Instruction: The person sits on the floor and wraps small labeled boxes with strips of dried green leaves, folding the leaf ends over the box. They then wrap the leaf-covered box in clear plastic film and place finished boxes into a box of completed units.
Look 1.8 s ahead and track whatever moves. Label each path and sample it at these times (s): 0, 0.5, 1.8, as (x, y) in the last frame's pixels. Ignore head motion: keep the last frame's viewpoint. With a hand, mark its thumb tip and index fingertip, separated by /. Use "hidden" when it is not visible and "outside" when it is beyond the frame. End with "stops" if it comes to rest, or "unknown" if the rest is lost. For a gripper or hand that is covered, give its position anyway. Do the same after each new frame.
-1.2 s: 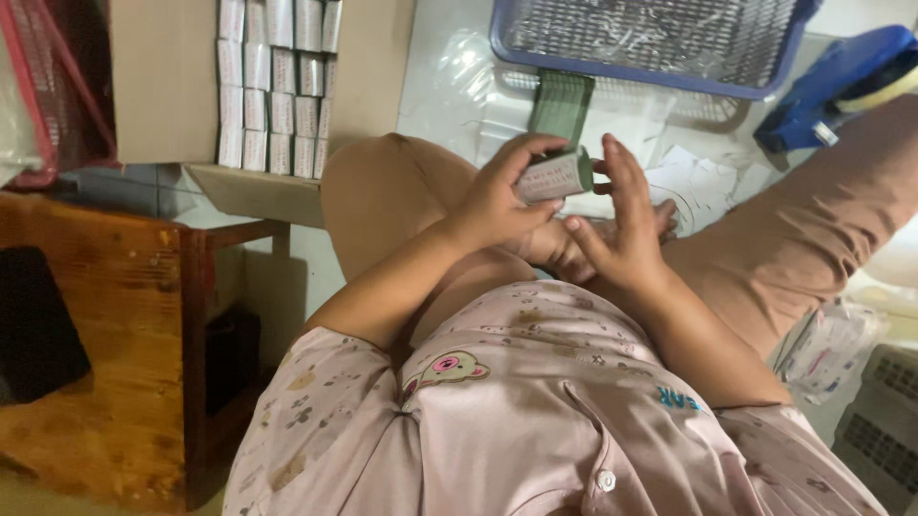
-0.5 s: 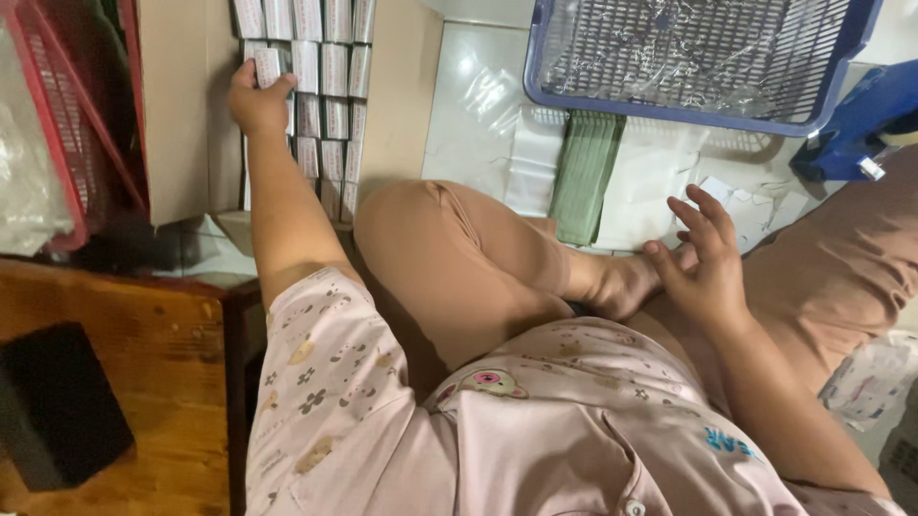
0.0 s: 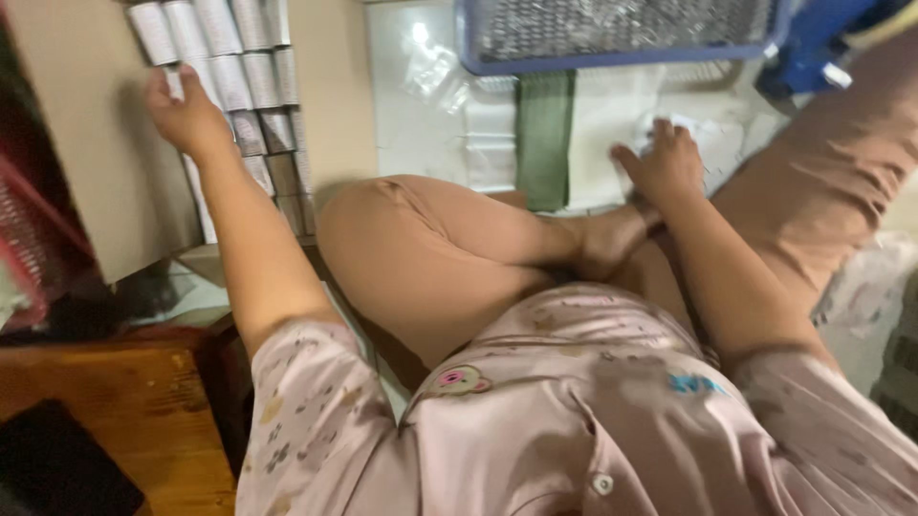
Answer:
left hand: (181, 51)/(150, 51) (568, 141)/(554, 108) (477, 141)/(452, 94)
right hand: (612, 151)/(657, 119) (588, 115)/(627, 102) (605, 112)/(615, 115)

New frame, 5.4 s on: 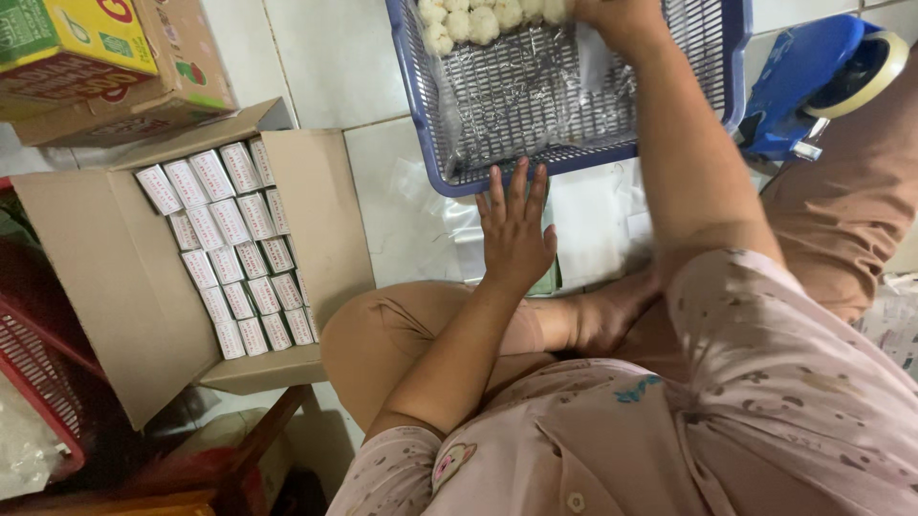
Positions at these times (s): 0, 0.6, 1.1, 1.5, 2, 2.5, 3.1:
cream-colored food ball: hidden (570, 111) (562, 208) (553, 211) (557, 194) (550, 204) (572, 225)
translucent plastic wrapping sheet: (592, 60) (563, 101) (554, 189) (546, 187) (551, 182) (553, 191) (584, 219)
left hand: (552, 229)/(540, 167) (558, 194)/(513, 150) (524, 204)/(553, 173) (520, 184)/(555, 163) (538, 190)/(558, 173) (524, 229)/(554, 165) (582, 245)/(580, 207)
right hand: (559, 2)/outside (580, 133)/(555, 101) (574, 220)/(559, 183) (571, 246)/(562, 201) (578, 231)/(583, 187) (597, 300)/(583, 291) (607, 207)/(610, 188)

